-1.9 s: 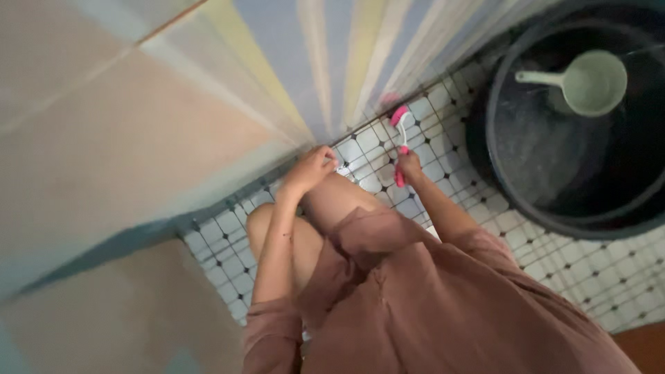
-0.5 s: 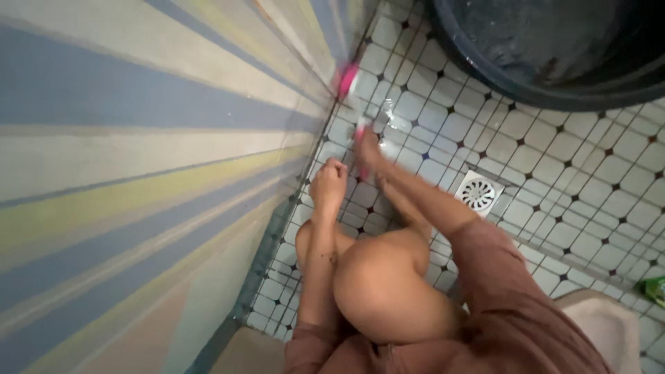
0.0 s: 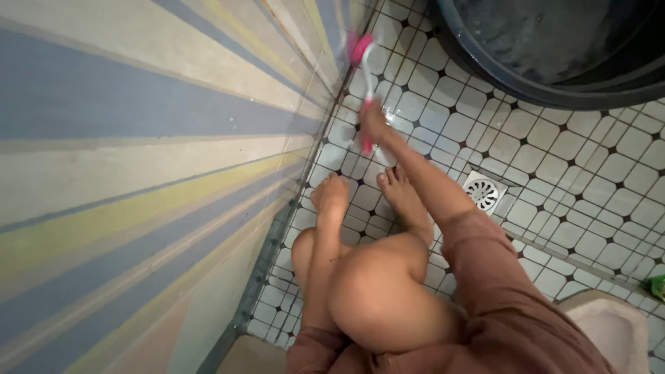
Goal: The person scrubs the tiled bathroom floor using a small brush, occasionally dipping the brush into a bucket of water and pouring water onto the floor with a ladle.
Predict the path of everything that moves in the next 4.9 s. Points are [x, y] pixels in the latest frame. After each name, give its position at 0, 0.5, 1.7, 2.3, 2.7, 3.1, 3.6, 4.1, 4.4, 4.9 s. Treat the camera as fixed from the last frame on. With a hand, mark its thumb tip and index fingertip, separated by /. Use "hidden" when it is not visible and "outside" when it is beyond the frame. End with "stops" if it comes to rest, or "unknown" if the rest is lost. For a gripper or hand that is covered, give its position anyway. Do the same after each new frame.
pink and white scrub brush: [369, 91] [375, 72] [379, 82] [361, 145] [373, 91] [382, 62] [375, 72] [374, 78] [352, 162] [354, 158]
right hand: [366, 104]/[361, 119] [369, 82]/[368, 91] [386, 80]/[374, 102] [371, 120]/[362, 142] [379, 93]/[367, 114] [370, 86]/[373, 88] [368, 86]/[366, 97] [363, 92]/[369, 93] [351, 131]/[354, 130] [356, 137]/[359, 139]

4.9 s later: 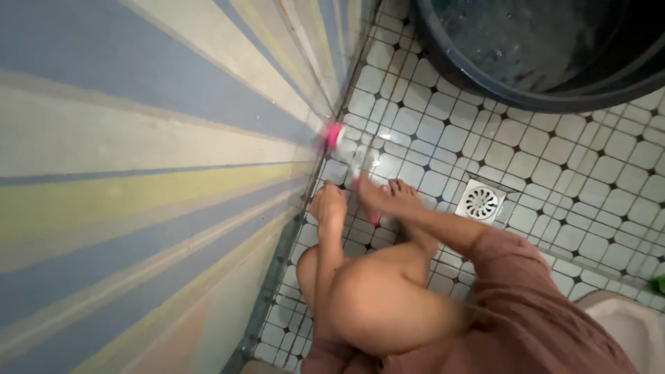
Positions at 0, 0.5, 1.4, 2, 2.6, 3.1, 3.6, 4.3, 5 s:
pink and white scrub brush: [355, 172] [350, 164] [390, 59] [355, 139] [344, 172] [349, 153] [355, 126] [370, 71] [385, 105]
left hand: [338, 188]/[330, 188] [342, 185]/[334, 185] [342, 179]/[336, 180] [327, 190]/[325, 192] [323, 196]/[319, 196] [331, 188]/[328, 188] [343, 178]/[333, 180] [341, 175]/[335, 175] [327, 185]/[323, 186]
right hand: [356, 151]/[359, 154] [344, 139]/[345, 143] [377, 81]/[381, 81] [341, 156]/[345, 158] [333, 147]/[336, 151] [337, 129]/[339, 133] [341, 118]/[346, 117] [352, 93]/[353, 94] [397, 110]/[407, 105]

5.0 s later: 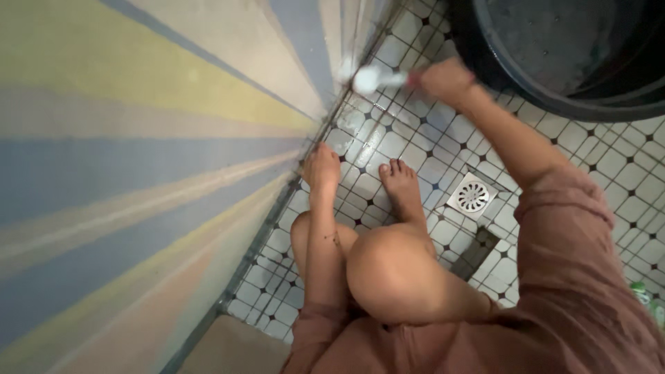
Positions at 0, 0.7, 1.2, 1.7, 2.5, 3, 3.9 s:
pink and white scrub brush: [405, 80] [351, 155] [342, 139] [347, 148] [357, 114] [348, 140] [370, 76]
left hand: [332, 152]/[327, 152] [326, 156]/[320, 156] [323, 162]/[320, 163] [335, 155]/[330, 157] [341, 149]/[336, 150] [345, 143]/[342, 146] [337, 142]/[333, 139]
right hand: [417, 87]/[428, 84] [352, 169]/[348, 168] [336, 132]/[337, 136] [346, 123]/[347, 126] [352, 108]/[354, 114] [342, 127]/[340, 133] [356, 101]/[349, 111]

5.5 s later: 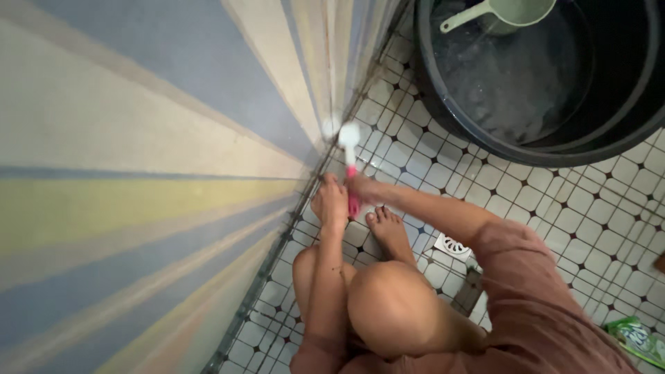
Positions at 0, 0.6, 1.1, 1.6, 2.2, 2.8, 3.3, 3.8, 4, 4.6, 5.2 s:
pink and white scrub brush: [351, 167] [358, 144] [354, 138] [353, 138] [341, 198] [349, 160] [357, 132] [355, 130] [362, 145] [395, 188] [399, 171]
left hand: [339, 185]/[333, 179] [336, 193]/[329, 191] [333, 198]/[327, 198] [327, 196]/[324, 198] [331, 197]/[326, 196] [334, 191]/[331, 188] [332, 190]/[329, 185] [333, 188]/[329, 181] [331, 188]/[329, 184] [340, 180]/[338, 176] [335, 191]/[334, 186]
right hand: [342, 169]/[342, 167] [345, 152]/[344, 157] [342, 147]/[341, 161] [339, 142]/[339, 152] [334, 167]/[336, 176] [343, 168]/[343, 175] [348, 142]/[347, 147] [338, 147]/[339, 149] [347, 161]/[349, 164] [402, 193]/[408, 186] [406, 189]/[411, 178]

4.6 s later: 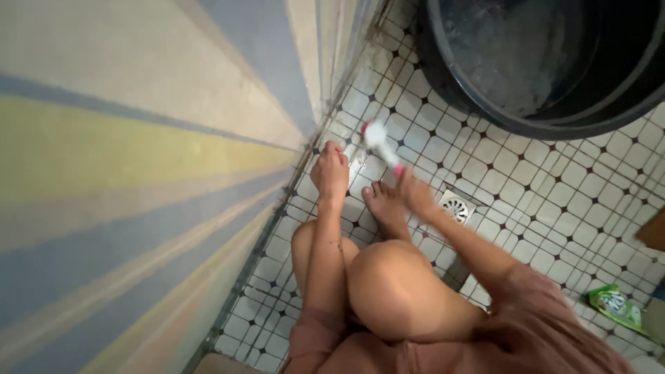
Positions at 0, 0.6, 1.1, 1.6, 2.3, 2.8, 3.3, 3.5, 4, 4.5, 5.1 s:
pink and white scrub brush: [395, 163] [399, 145] [379, 199] [419, 183] [380, 137] [371, 152] [412, 105] [395, 157] [397, 141] [405, 110] [411, 77]
left hand: [339, 154]/[337, 150] [335, 165]/[333, 161] [331, 165]/[329, 162] [326, 168]/[325, 164] [337, 161]/[335, 157] [338, 159]/[336, 155] [338, 158]/[336, 154] [338, 157]/[336, 154] [339, 155]/[338, 152] [344, 155]/[342, 153] [351, 151]/[350, 150]
right hand: [402, 168]/[408, 161] [406, 163]/[411, 152] [396, 199]/[399, 186] [423, 192]/[432, 188] [404, 160]/[402, 145] [374, 167]/[382, 168] [408, 126]/[416, 121] [404, 157]/[409, 150] [404, 142]/[410, 140] [410, 131]/[413, 120] [405, 99]/[406, 88]

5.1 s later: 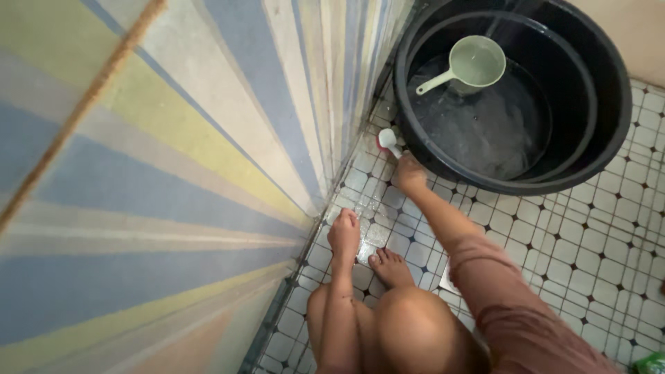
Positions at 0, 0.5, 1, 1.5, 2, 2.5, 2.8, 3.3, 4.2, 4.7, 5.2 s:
pink and white scrub brush: [399, 156] [397, 155] [400, 153] [399, 152] [375, 157] [378, 153] [380, 148] [382, 141] [403, 216] [415, 185] [369, 176]
left hand: [353, 217]/[352, 217] [358, 215]/[356, 214] [360, 213]/[359, 213] [359, 215]/[357, 214] [356, 216]/[355, 214] [349, 215]/[347, 211] [345, 218]/[343, 214] [349, 218]/[348, 213] [366, 218]/[363, 214] [358, 218]/[357, 215] [342, 225]/[340, 220]
right hand: [396, 173]/[396, 165] [396, 170]/[400, 164] [394, 163]/[396, 157] [397, 173]/[399, 166] [372, 169]/[375, 167] [369, 179]/[370, 183] [375, 160]/[378, 158] [377, 154]/[379, 148] [409, 228]/[412, 218] [416, 198]/[417, 187] [357, 192]/[358, 202]

